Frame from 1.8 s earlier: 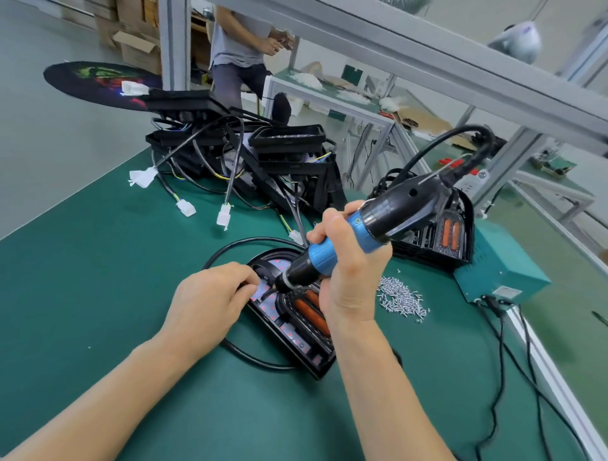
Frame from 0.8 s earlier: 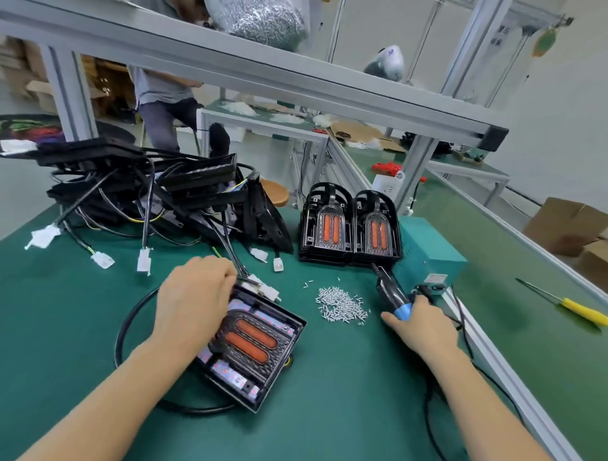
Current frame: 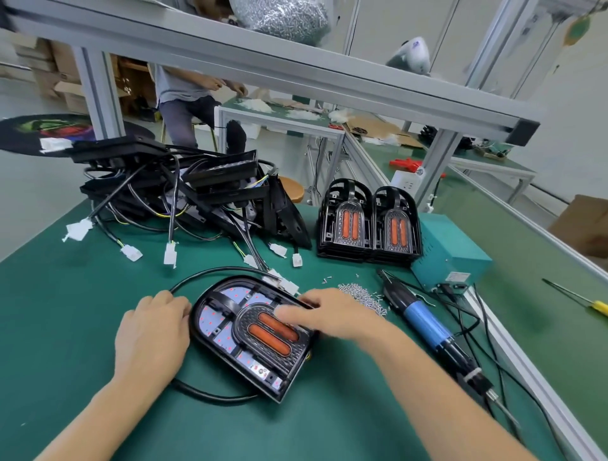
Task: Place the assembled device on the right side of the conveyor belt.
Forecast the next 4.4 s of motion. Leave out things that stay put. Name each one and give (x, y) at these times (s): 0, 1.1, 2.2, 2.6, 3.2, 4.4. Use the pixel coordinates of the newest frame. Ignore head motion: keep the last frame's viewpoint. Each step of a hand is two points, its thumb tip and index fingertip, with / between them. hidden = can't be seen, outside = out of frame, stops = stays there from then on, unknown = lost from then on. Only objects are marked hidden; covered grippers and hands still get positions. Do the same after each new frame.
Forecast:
assembled black lamp with orange strips: (257, 335) (334, 229) (279, 260) (294, 282) (318, 250) (554, 310)
left hand: (176, 313)/(181, 317) (225, 305)/(230, 296) (260, 235)/(264, 214) (291, 256)/(306, 230) (309, 218)/(312, 206) (542, 324)/(534, 282)
right hand: (271, 310)/(283, 314) (354, 238)/(349, 235) (338, 232)/(306, 253) (331, 232)/(331, 232) (380, 221)/(361, 216) outside

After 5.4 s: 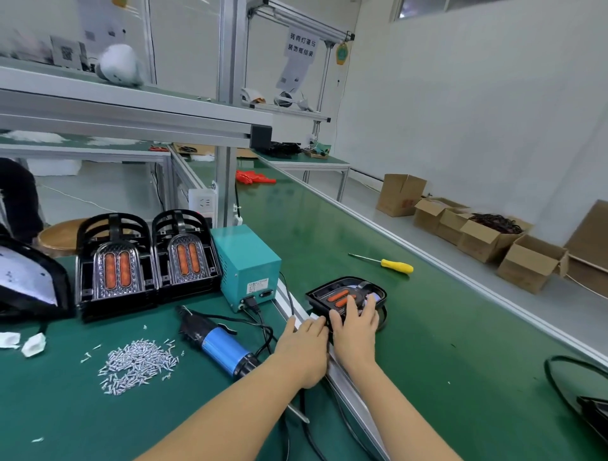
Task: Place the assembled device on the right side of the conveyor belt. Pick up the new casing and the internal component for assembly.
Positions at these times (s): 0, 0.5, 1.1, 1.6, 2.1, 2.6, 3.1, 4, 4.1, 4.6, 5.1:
assembled black lamp with orange strips: (348, 300) (343, 291) (328, 293) stops
left hand: (324, 348)/(327, 316) (297, 334)/(299, 304) (149, 339)/(140, 298) outside outside outside outside outside outside outside outside
right hand: (334, 309)/(351, 295) (332, 292)/(348, 284) (164, 301)/(180, 270) outside outside outside outside outside outside outside outside

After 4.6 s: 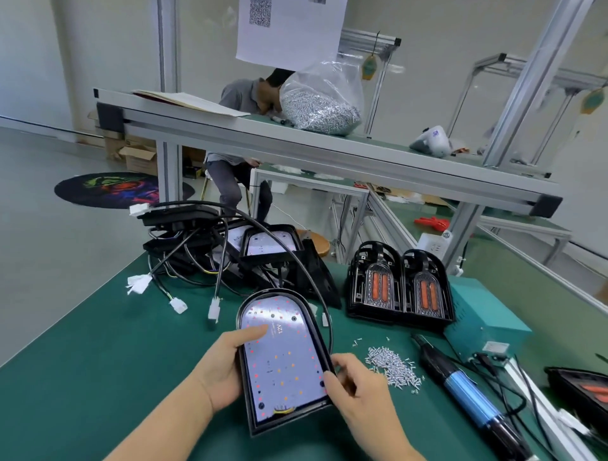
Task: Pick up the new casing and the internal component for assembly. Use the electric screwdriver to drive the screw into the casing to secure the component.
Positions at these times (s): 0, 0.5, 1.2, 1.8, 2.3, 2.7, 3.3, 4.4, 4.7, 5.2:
blue and black electric screwdriver: (472, 399) (472, 399) (472, 399) (472, 399) (472, 399) (472, 399) (472, 399) (463, 389) stops
black casing with white LED board: (283, 359) (283, 378) (283, 381) (282, 382) (275, 393) (276, 399) (284, 404) (289, 397) stops
black insert with orange strips: (376, 282) (376, 282) (378, 282) (379, 273) (289, 383) (286, 404) (292, 408) (297, 401) stops
left hand: (269, 335)/(285, 338) (264, 351)/(274, 351) (250, 350)/(265, 350) (236, 334)/(263, 336) (228, 334)/(270, 336) (244, 335)/(274, 338) (258, 344)/(246, 350) (344, 381)/(349, 370) (339, 366)/(353, 367) (346, 351)/(351, 364)
right hand: (322, 378)/(320, 375) (328, 394)/(343, 399) (370, 292)/(388, 280) (364, 285)/(396, 272) (286, 412)/(307, 352) (283, 435)/(300, 374) (307, 408)/(316, 369) (445, 390)/(462, 378) stops

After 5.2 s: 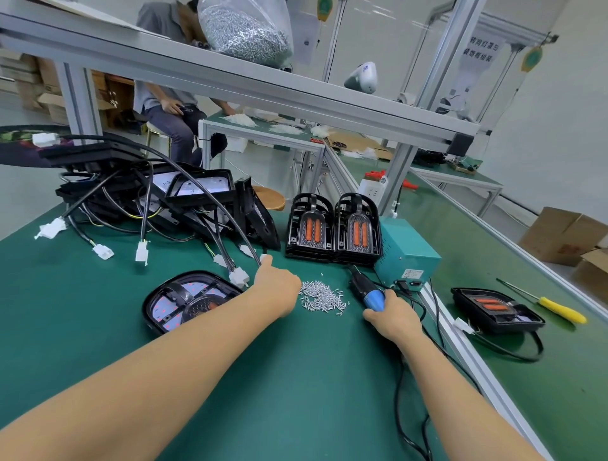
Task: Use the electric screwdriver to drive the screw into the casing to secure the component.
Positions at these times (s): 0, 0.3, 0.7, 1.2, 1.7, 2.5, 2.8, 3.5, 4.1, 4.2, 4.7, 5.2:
blue and black electric screwdriver: (380, 307) (381, 308) (380, 306) (385, 277) (354, 221) (299, 218) (296, 222) (296, 227) (262, 222) (255, 220) (240, 219) (235, 220)
black casing with white LED board: (197, 310) (197, 310) (197, 310) (197, 310) (197, 310) (197, 310) (197, 310) (197, 310) (216, 322) stops
black insert with orange strips: (201, 308) (201, 308) (201, 308) (201, 308) (201, 308) (201, 308) (201, 308) (201, 308) (218, 322) (219, 322) (217, 323) (223, 323)
left hand: (276, 283)/(279, 293) (278, 287)/(282, 294) (282, 291)/(287, 297) (271, 272)/(271, 264) (221, 287)/(228, 274) (214, 292)/(223, 296) (214, 292)/(224, 296) (209, 286)/(216, 286) (206, 301)/(174, 290) (204, 299)/(174, 287) (210, 302)/(172, 280) (212, 299)/(175, 276)
right hand: (367, 311)/(383, 301) (366, 310)/(382, 299) (367, 310)/(383, 299) (368, 279)/(376, 281) (351, 196)/(362, 189) (316, 195)/(332, 186) (315, 199)/(330, 190) (300, 207)/(321, 191) (269, 209)/(289, 195) (261, 209)/(281, 194) (248, 208)/(267, 192) (242, 210)/(262, 193)

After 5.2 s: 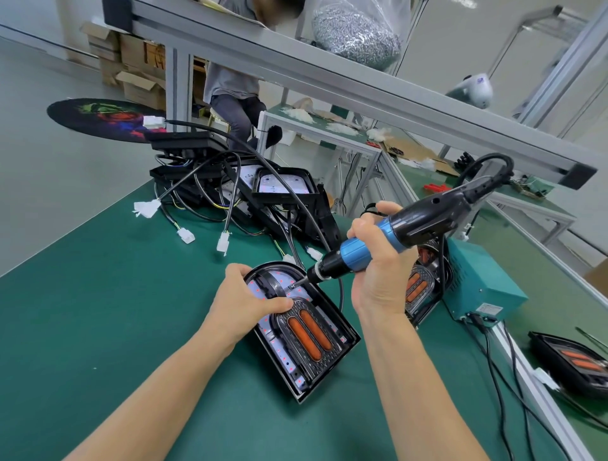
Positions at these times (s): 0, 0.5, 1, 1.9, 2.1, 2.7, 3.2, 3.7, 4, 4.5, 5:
blue and black electric screwdriver: (377, 242) (371, 243) (361, 243) (347, 237) (344, 237) (344, 239) (459, 249) (465, 267) (464, 264) (434, 264) (490, 278)
black casing with white LED board: (300, 329) (300, 328) (299, 328) (296, 330) (296, 330) (294, 339) (294, 325) (311, 321) stops
black insert with orange strips: (307, 332) (307, 331) (306, 332) (302, 331) (303, 331) (296, 344) (300, 326) (319, 315) stops
left hand: (292, 303)/(258, 274) (292, 304)/(257, 274) (290, 304)/(253, 274) (289, 308)/(259, 285) (290, 308)/(261, 287) (271, 307)/(255, 279) (247, 306)/(232, 271) (445, 328)/(430, 257) (434, 305)/(434, 274) (425, 323)/(418, 305) (480, 319)/(475, 309)
right hand: (351, 223)/(375, 208) (342, 226)/(361, 215) (331, 226)/(347, 231) (312, 225)/(330, 219) (304, 231)/(325, 228) (314, 235)/(330, 237) (450, 222)/(472, 218) (459, 236)/(466, 230) (451, 235)/(464, 237) (518, 275)/(504, 243) (486, 267)/(490, 251)

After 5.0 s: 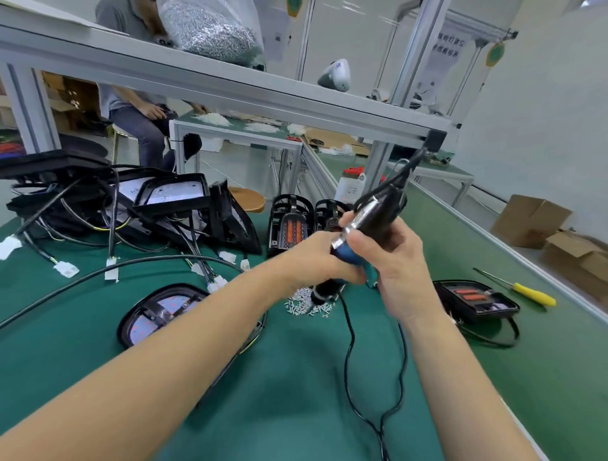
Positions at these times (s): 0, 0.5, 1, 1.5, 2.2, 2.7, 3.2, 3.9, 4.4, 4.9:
blue and black electric screwdriver: (356, 243) (377, 258) (374, 254) (390, 262) (424, 276) (412, 278) (414, 276) (404, 270) (406, 264) (395, 260)
left hand: (358, 283)/(355, 274) (352, 305)/(361, 301) (346, 298)/(363, 295) (371, 310)/(379, 280) (271, 263)/(285, 265) (289, 288)/(293, 291) (281, 283)/(282, 291) (286, 285)/(288, 281) (292, 273)/(296, 272) (250, 291)/(256, 292)
right hand: (344, 234)/(351, 219) (352, 274)/(353, 220) (372, 259)/(395, 241) (374, 254)/(379, 258) (410, 244)/(419, 234) (397, 248)/(411, 243) (401, 244)/(414, 242) (393, 238)/(405, 236) (395, 228)/(407, 228) (415, 223)/(413, 225)

